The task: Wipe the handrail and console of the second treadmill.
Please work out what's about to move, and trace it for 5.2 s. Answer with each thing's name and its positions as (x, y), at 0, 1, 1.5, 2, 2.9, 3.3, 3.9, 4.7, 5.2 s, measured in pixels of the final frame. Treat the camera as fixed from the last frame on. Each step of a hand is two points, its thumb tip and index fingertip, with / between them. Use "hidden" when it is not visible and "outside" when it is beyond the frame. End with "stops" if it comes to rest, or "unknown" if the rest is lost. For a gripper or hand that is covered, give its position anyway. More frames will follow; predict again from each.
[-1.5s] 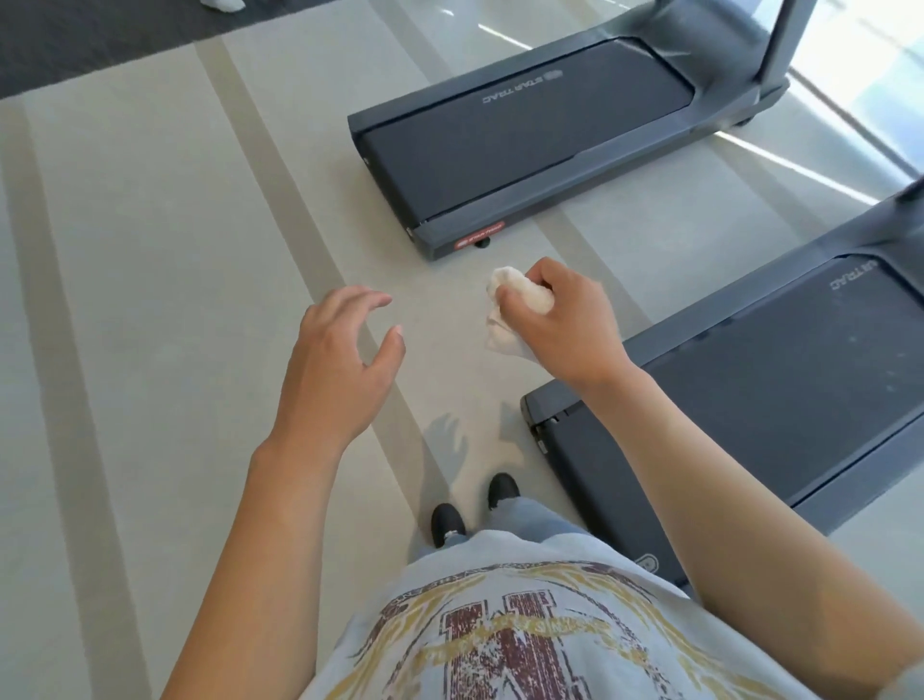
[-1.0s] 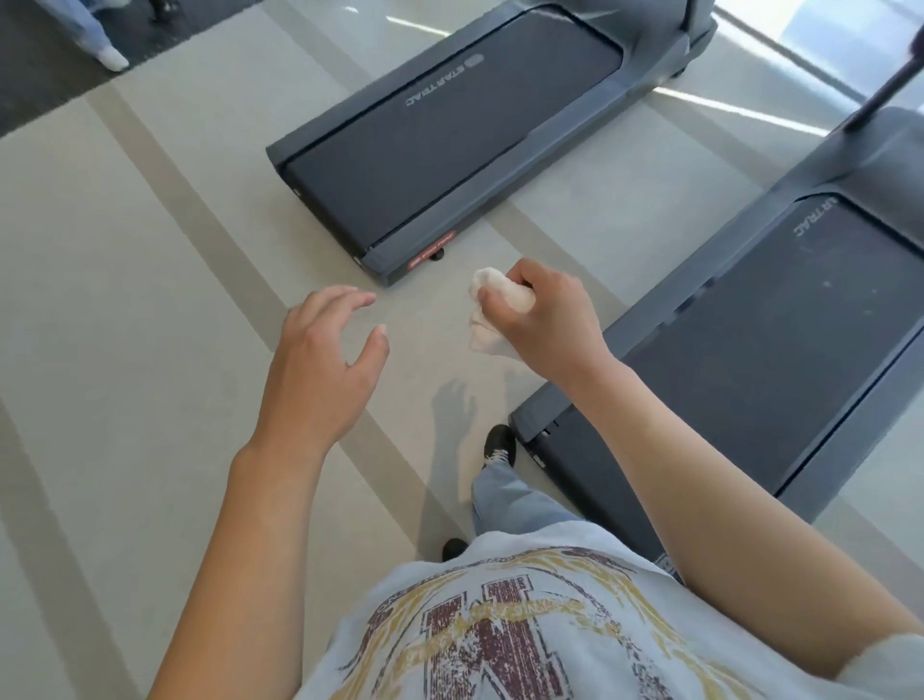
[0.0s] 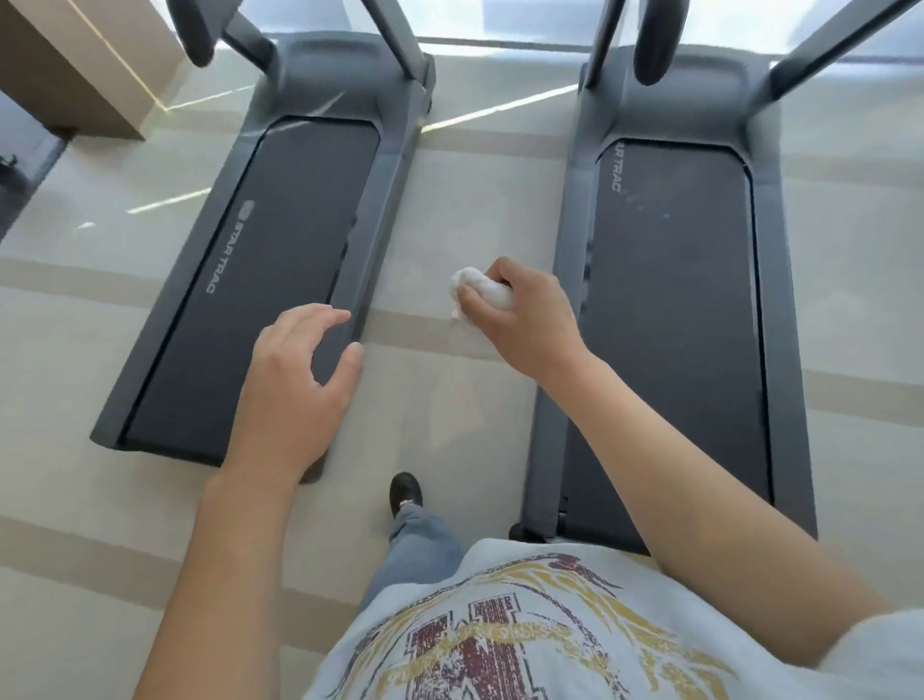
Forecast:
white cleaning cloth: (481, 292) (422, 152) outside outside outside outside outside outside outside
left hand: (351, 348)/(350, 319) (329, 158)/(340, 137) (505, 17)/outside outside outside outside outside outside outside
right hand: (465, 287)/(486, 305) (415, 133)/(431, 155) outside outside outside outside outside outside outside

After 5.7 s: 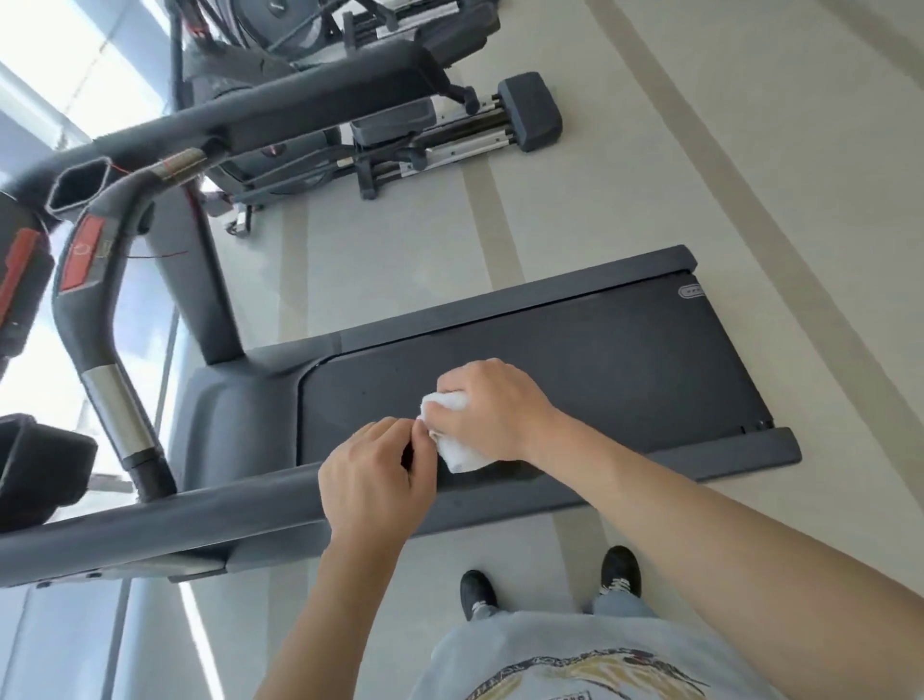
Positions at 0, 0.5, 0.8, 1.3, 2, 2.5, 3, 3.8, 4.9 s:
white cleaning cloth: (453, 429) (502, 433) (474, 425) (475, 441) (308, 485) (148, 518) (313, 484) (359, 467) (139, 532)
left hand: (402, 422)/(401, 466) (395, 426)/(416, 442) (394, 430)/(413, 444) (400, 431)/(416, 457) (203, 524)/(198, 489) (135, 566)/(111, 523) (230, 537)/(203, 504) (273, 526)/(208, 497) (77, 575)/(34, 540)
right hand: (432, 405)/(469, 419) (497, 419)/(523, 428) (453, 403)/(490, 410) (465, 436)/(483, 432) (277, 467)/(318, 472) (94, 517)/(141, 499) (299, 467)/(326, 477) (338, 458)/(375, 455) (84, 529)/(126, 502)

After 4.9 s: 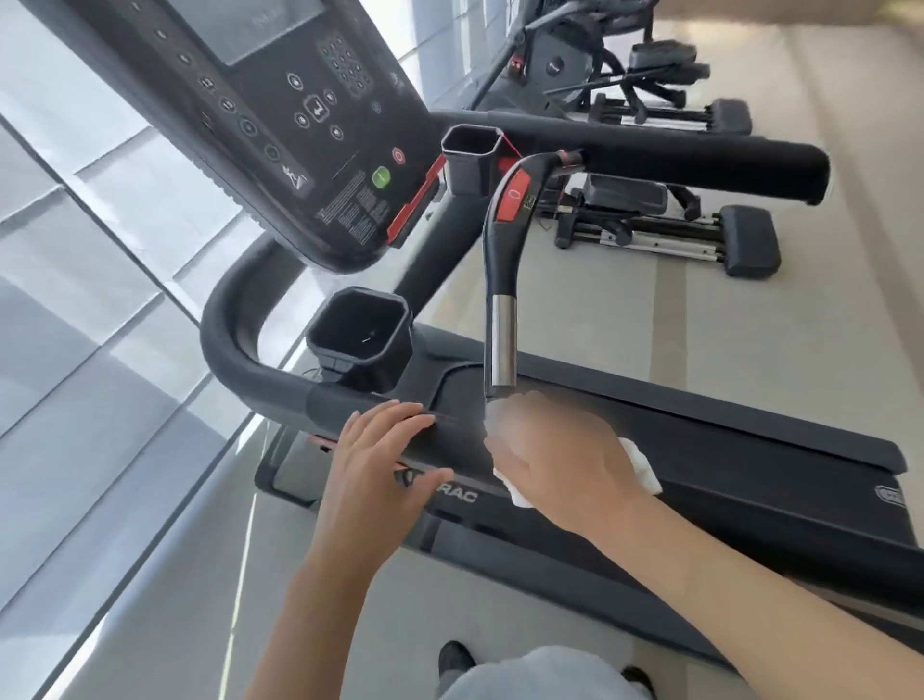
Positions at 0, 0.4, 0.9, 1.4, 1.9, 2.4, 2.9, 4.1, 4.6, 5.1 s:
white cleaning cloth: (534, 465) (461, 431) (509, 447) (618, 474) (387, 407) (264, 372) (277, 394) (215, 345) (367, 406) (449, 424)
left hand: (446, 469)/(430, 418) (431, 464)/(419, 413) (436, 464)/(426, 416) (436, 461)/(426, 414) (328, 432)/(322, 392) (223, 404)/(220, 371) (225, 412)/(227, 382) (185, 432)/(189, 391) (270, 396)/(284, 381) (366, 403)/(382, 398)
right hand: (495, 434)/(520, 428) (425, 405)/(450, 411) (488, 413)/(522, 434) (605, 450)/(633, 470) (360, 389)/(384, 392) (234, 365)/(257, 362) (265, 406)/(274, 400) (184, 347)/(205, 322) (352, 397)/(378, 397) (433, 392)/(466, 419)

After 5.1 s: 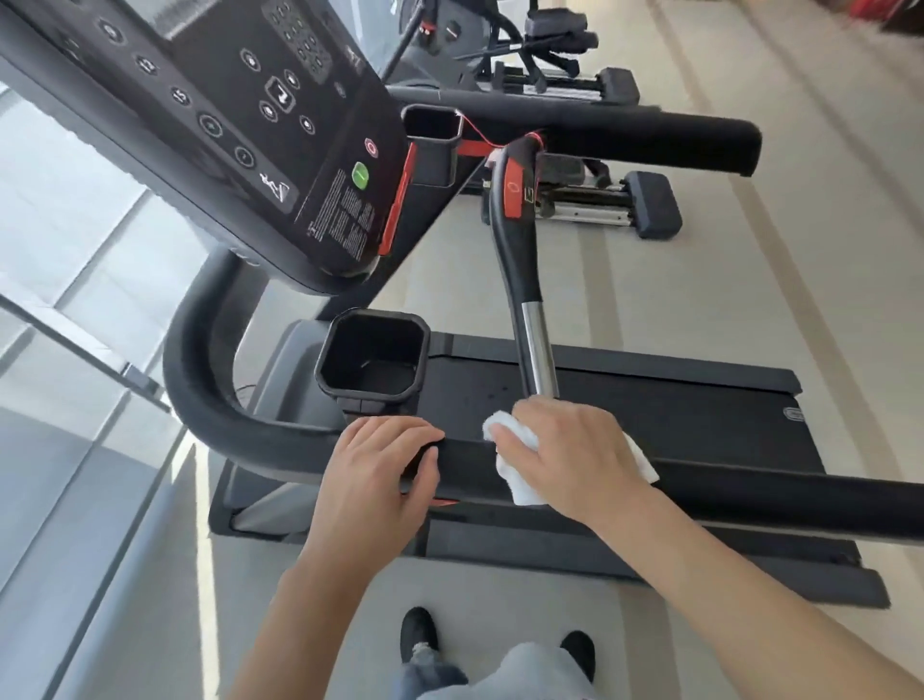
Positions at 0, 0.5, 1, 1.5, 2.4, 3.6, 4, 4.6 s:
white cleaning cloth: (523, 455) (644, 465) outside outside (907, 526) outside (821, 533) (563, 513)
left hand: (427, 450)/(437, 439) (604, 465)/(600, 455) (897, 508)/(897, 480) outside/(912, 484) (796, 515)/(841, 490) (748, 511)/(757, 469) (708, 508)/(728, 464) (487, 501)/(538, 454)
right hand: (502, 424)/(534, 445) (618, 430)/(644, 450) outside outside (922, 516)/(914, 529) outside (848, 532)/(835, 547) (570, 505)/(572, 521)

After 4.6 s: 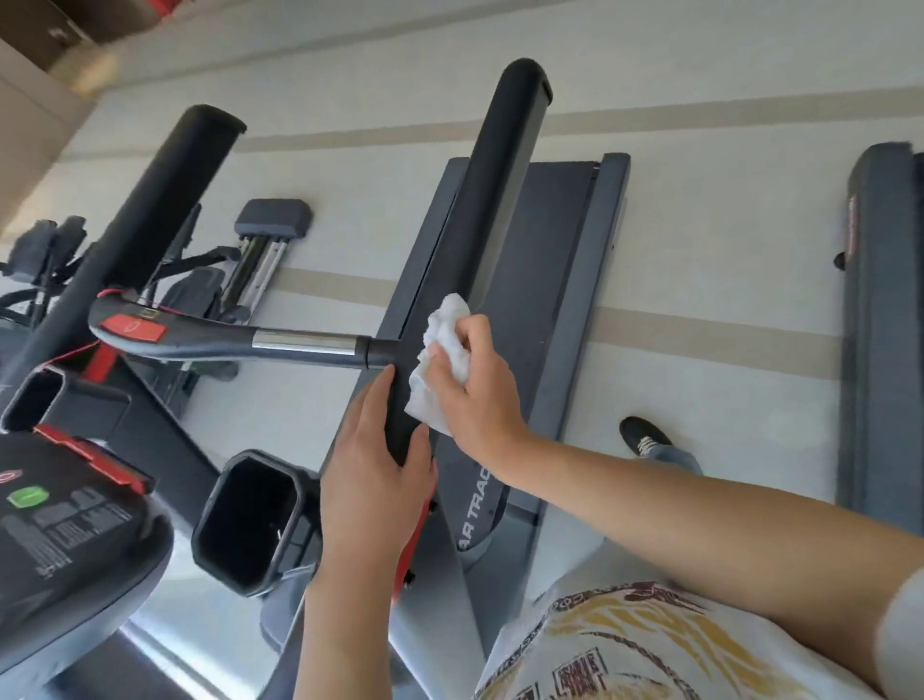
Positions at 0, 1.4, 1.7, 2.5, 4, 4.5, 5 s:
white cleaning cloth: (440, 357) (343, 490) (398, 343) (246, 546) (201, 621) (225, 609) (255, 582)
left hand: (417, 426)/(384, 367) (366, 533)/(328, 530) (373, 476)/(355, 471) (229, 656)/(249, 630) (234, 669)/(244, 699) (228, 680)/(255, 680) (231, 680)/(253, 677)
right hand: (434, 349)/(448, 351) (292, 509)/(330, 486) (369, 353)/(396, 323) (226, 567)/(232, 536) (189, 644)/(207, 618) (224, 619)/(225, 610) (221, 572)/(251, 550)

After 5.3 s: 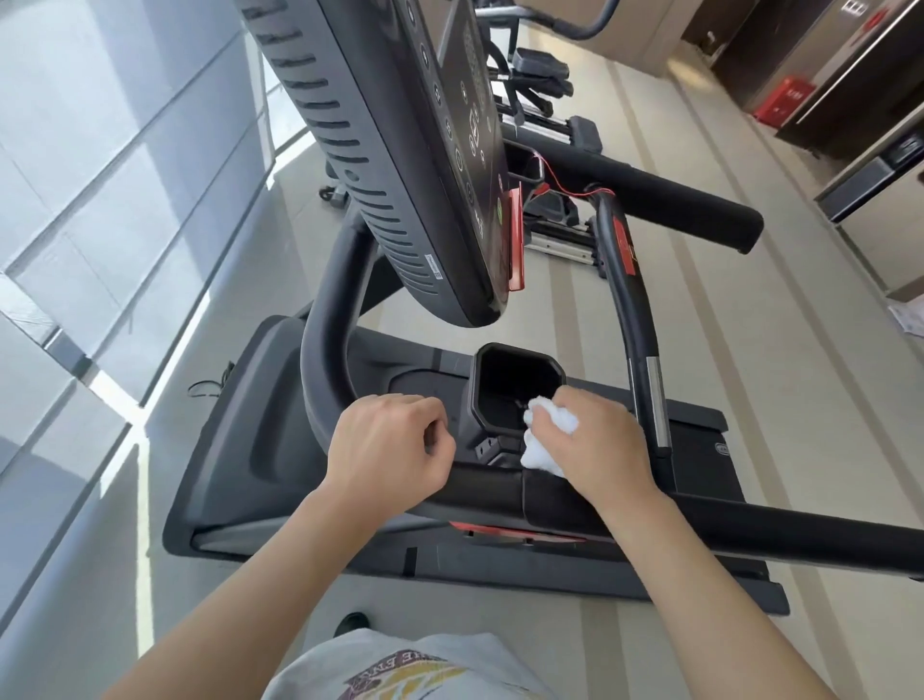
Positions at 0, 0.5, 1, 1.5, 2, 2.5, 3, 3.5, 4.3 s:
white cleaning cloth: (547, 433) (552, 427) (525, 374) (502, 400) (574, 421) (670, 462) (637, 326) (653, 424) (656, 310)
left hand: (431, 430)/(428, 444) (433, 431)/(430, 445) (433, 431)/(428, 447) (433, 429)/(434, 444) (482, 404)/(495, 403) (630, 403)/(633, 395) (593, 394)/(589, 374) (591, 398)/(593, 386) (612, 396)/(606, 389)
right hand: (540, 411)/(572, 436) (547, 409)/(571, 438) (528, 345)/(544, 369) (487, 390)/(524, 414) (567, 420)/(593, 437) (656, 481)/(666, 458) (630, 315)/(632, 313) (645, 412)/(658, 415) (659, 302)/(663, 315)

